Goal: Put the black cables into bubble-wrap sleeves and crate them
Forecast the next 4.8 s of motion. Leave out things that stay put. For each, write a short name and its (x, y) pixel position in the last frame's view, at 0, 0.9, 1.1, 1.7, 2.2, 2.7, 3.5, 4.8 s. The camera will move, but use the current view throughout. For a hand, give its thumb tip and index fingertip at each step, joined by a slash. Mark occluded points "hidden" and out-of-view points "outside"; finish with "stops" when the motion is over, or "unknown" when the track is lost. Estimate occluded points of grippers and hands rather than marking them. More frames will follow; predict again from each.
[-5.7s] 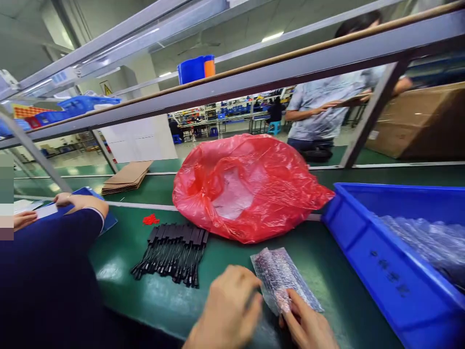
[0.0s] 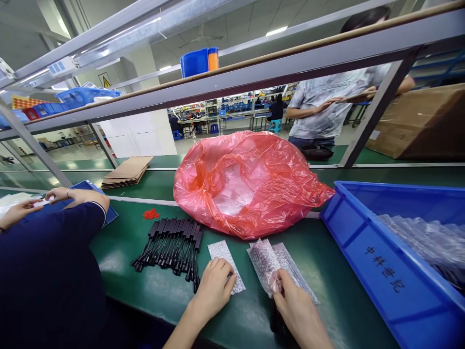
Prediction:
black cable with controller: (277, 312) (293, 310) (297, 310) (297, 310) (297, 310) hidden hidden hidden
bubble-wrap sleeve: (226, 265) (224, 268) (224, 268) (222, 262) (232, 269) (261, 263) stops
black cable with controller: hidden (214, 245) (236, 262) (246, 273) (253, 299) (267, 307) (271, 297) hidden
black cable with controller: hidden hidden hidden hidden hidden (195, 232) (272, 242) (243, 294)
left hand: (234, 278)/(234, 280) (212, 245)/(211, 244) (234, 259)/(231, 260) (228, 289)/(231, 294) (245, 297)/(249, 300) (198, 238)/(197, 236) (226, 205)/(227, 203) (234, 286)/(235, 288)
right hand: (275, 283)/(274, 286) (261, 281)/(252, 275) (240, 277)/(228, 291) (258, 290)/(261, 308) (257, 301)/(253, 282) (277, 287)/(271, 269) (277, 256)/(268, 272) (251, 301)/(248, 291)

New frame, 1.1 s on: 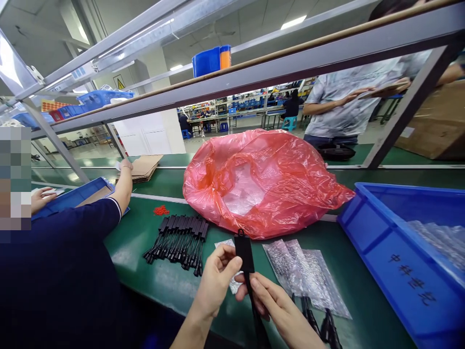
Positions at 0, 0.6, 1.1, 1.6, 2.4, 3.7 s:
bubble-wrap sleeve: (230, 264) (230, 259) (240, 267) (270, 264) stops
black cable with controller: (245, 260) (254, 272) (261, 298) (275, 307) (280, 296) hidden
black cable with controller: hidden hidden hidden (204, 229) (282, 243) (251, 292)
left hand: (242, 256)/(240, 257) (235, 286)/(238, 291) (253, 295)/(257, 299) (206, 235)/(205, 233) (235, 203)/(236, 202) (242, 283)/(242, 286)
right hand: (248, 274)/(236, 287) (266, 288)/(269, 307) (265, 300)/(261, 282) (287, 288)/(281, 270) (288, 256)/(277, 272) (259, 299)/(256, 290)

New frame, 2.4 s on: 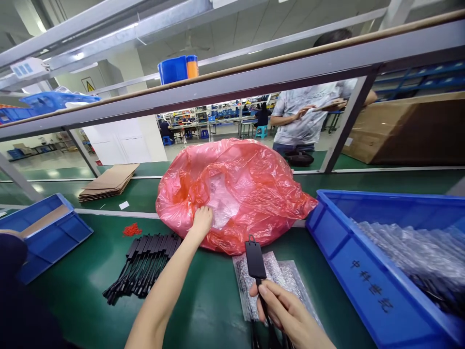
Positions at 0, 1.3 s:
black cable with controller: (256, 264) (228, 323)
left hand: (211, 216)/(213, 214) (217, 317)/(218, 319)
right hand: (261, 283)/(253, 299) (237, 333)/(234, 318)

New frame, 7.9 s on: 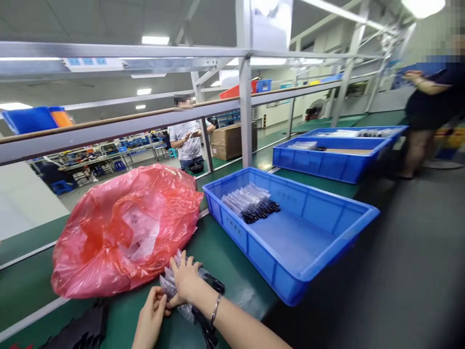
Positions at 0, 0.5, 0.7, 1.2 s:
bunch of bubble-wrapped black cables: (187, 293) (193, 293) (201, 292) (199, 303)
right hand: (172, 310)/(171, 257) (178, 308)/(178, 257) (184, 275)/(187, 247) (191, 286)/(183, 253)

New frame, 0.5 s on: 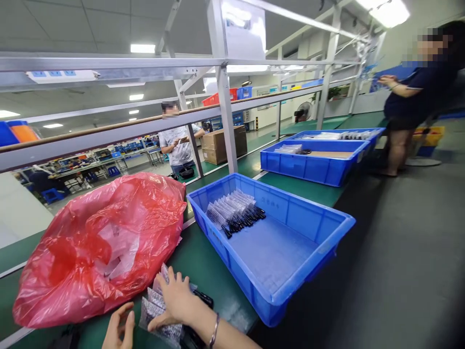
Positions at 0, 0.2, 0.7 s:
bunch of bubble-wrapped black cables: (173, 312) (178, 313) (177, 324)
right hand: (156, 331)/(159, 272) (163, 293)/(168, 261) (171, 305)/(165, 268)

